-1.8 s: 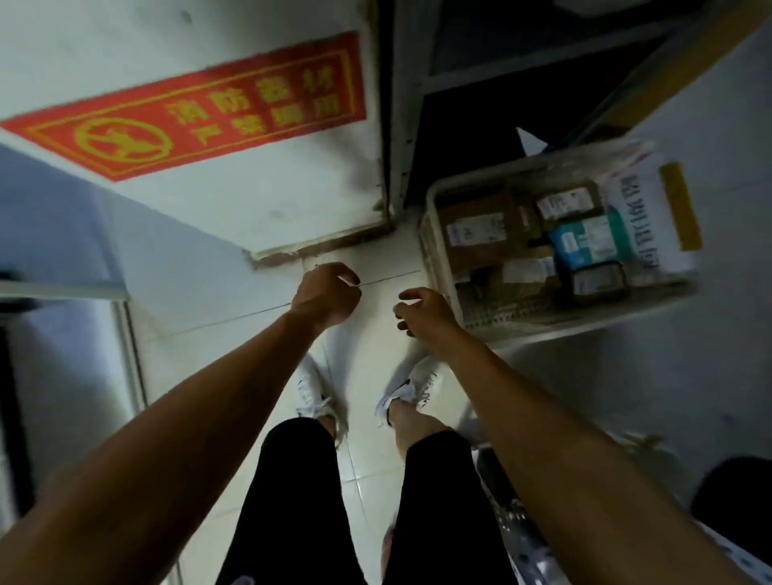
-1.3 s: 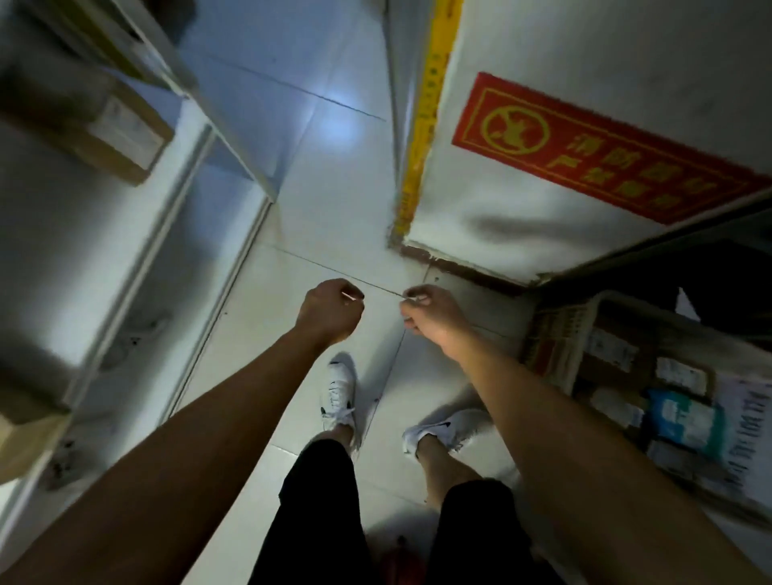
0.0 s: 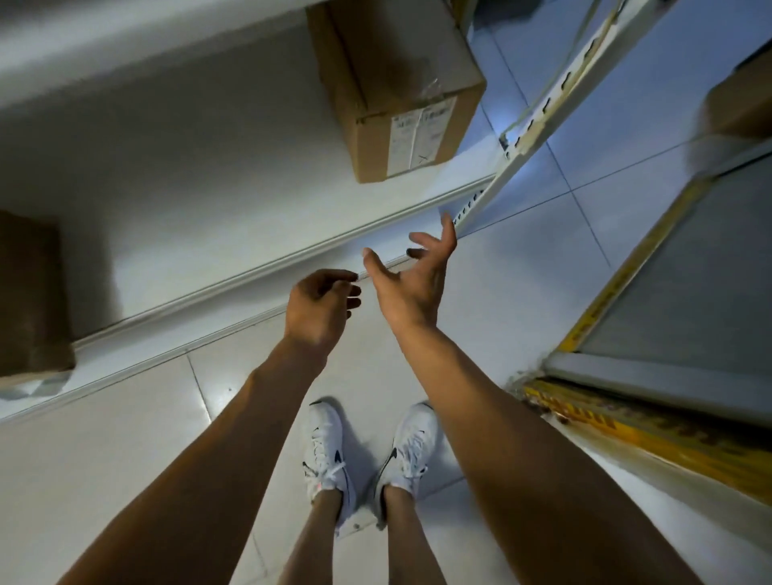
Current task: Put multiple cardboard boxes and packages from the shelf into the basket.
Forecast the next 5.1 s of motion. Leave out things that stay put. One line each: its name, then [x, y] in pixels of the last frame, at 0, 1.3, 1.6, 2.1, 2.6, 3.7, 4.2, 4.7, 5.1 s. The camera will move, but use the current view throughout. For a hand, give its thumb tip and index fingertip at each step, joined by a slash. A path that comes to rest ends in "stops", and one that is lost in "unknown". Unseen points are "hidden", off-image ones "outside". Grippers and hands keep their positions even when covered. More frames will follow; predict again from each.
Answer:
cardboard box with X-marked label: [398, 84] [403, 220] [421, 327] [430, 406] [439, 397] [467, 395] [457, 405] [448, 414] [497, 452]
left hand: [338, 286]/[357, 281] [326, 251]/[346, 251] [379, 318]/[379, 315] [379, 346]/[409, 418] [418, 404]/[390, 347] [427, 372]/[385, 306] [391, 332]/[374, 297] [413, 376]/[421, 403] [491, 425]/[475, 432]
right hand: [366, 255]/[439, 216] [358, 327]/[480, 273] [379, 419]/[493, 362] [464, 416]/[448, 359] [503, 358]/[459, 371] [509, 380]/[491, 373] unknown

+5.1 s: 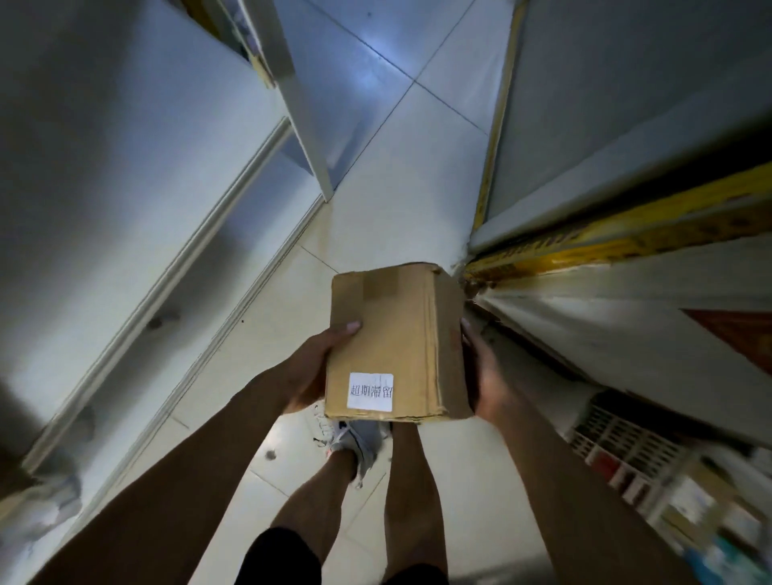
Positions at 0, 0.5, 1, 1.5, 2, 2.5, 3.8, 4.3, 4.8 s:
cardboard box with X-marked label: [396, 344] [448, 371] [529, 478] [578, 531] outside outside outside stops
left hand: [366, 328]/[374, 339] [440, 352]/[423, 323] [600, 491]/[529, 454] [657, 533]/[602, 553] outside outside outside outside outside
right hand: [462, 321]/[429, 332] [527, 400]/[502, 391] [619, 564]/[574, 546] outside outside outside outside outside outside

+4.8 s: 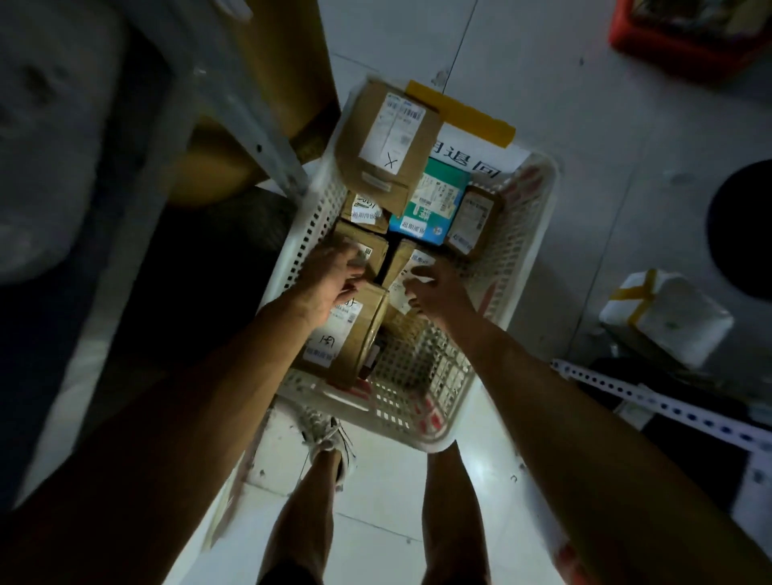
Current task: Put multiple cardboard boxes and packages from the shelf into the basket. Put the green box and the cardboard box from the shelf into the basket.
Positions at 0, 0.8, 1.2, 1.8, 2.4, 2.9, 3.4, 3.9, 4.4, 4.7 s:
left hand: [357, 245]/[363, 256] outside outside outside outside unknown
right hand: [401, 282]/[407, 275] [284, 566]/[295, 555] outside outside outside unknown

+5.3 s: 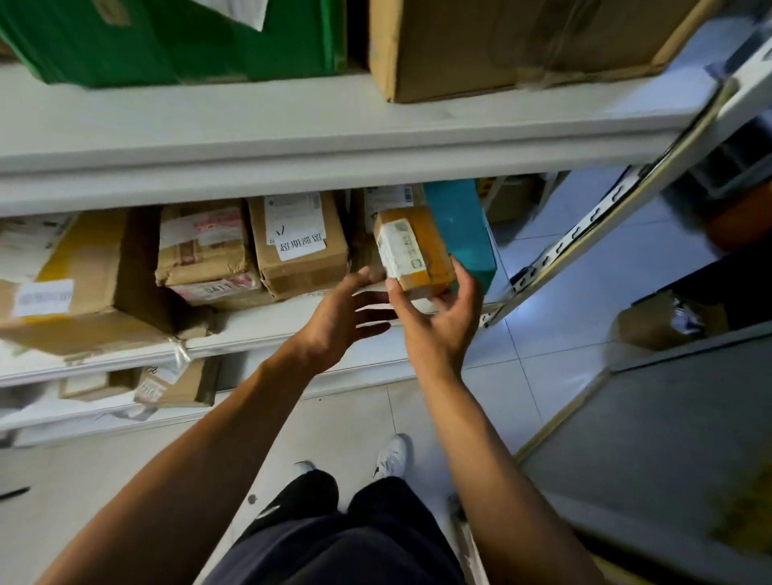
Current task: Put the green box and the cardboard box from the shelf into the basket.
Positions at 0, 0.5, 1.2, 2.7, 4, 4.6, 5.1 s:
small box with orange tape: [413, 251] [493, 233] [480, 231] [451, 217] [451, 217] hidden hidden
flat teal-green box: [462, 232] [454, 238] [462, 297] [466, 321] outside outside outside
left hand: [372, 270]/[392, 281] [437, 278]/[434, 284] [441, 333]/[441, 342] [419, 303]/[410, 306] [459, 543]/[464, 511] outside outside
right hand: [392, 285]/[447, 256] [479, 235]/[522, 233] [464, 245]/[512, 231] [494, 343]/[452, 324] outside/[384, 583] outside outside

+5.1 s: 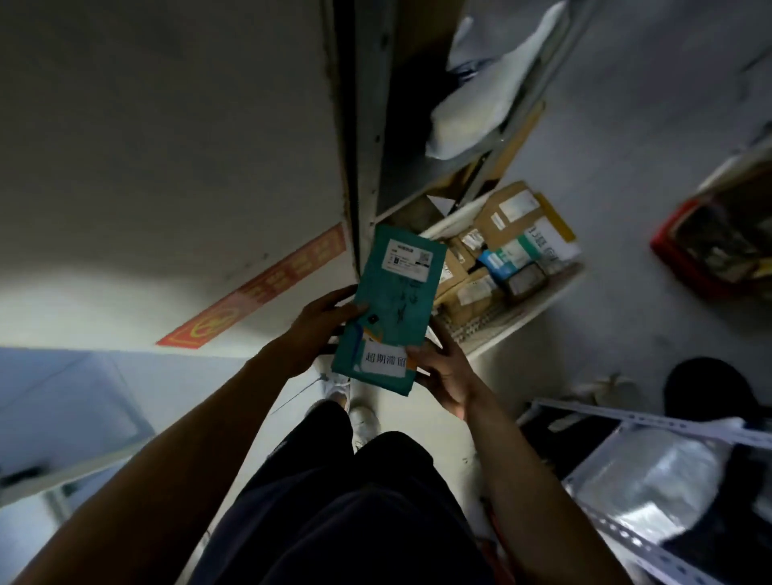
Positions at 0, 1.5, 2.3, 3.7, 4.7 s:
flat teal-green box: [391, 309] [527, 261] [538, 272] [571, 270] hidden
left hand: [364, 305]/[361, 287] [499, 272]/[498, 264] [514, 275]/[515, 273] [371, 317]/[370, 310] outside
right hand: [402, 353]/[416, 315] [506, 292]/[497, 305] [508, 286]/[505, 289] [415, 303]/[414, 299] outside

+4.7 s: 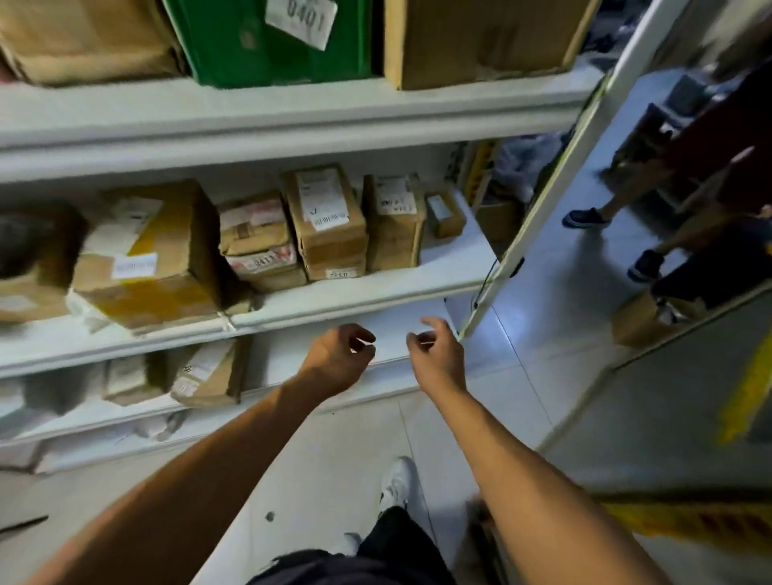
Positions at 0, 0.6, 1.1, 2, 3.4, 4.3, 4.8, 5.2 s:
worn cardboard box with handwritten numbers: [394, 220] [394, 213] [441, 262] [428, 290] [427, 280] [397, 218] [398, 205] [398, 205]
cardboard box with check-marked label: [324, 211] [324, 211] [324, 211] [324, 211] [324, 211] [324, 211] [343, 237] [353, 267]
left hand: [371, 346]/[375, 341] [385, 297]/[392, 291] [399, 246]/[394, 270] [393, 278]/[401, 274] [387, 269]/[403, 265] [320, 226]/[328, 246] [338, 297]/[331, 291] [341, 327]/[336, 308]
right hand: [410, 335]/[419, 321] [370, 207]/[412, 180] [480, 257]/[457, 268] [453, 321]/[447, 305] [456, 270]/[448, 284] [378, 223]/[402, 191] [387, 250]/[393, 249] [382, 278]/[374, 270]

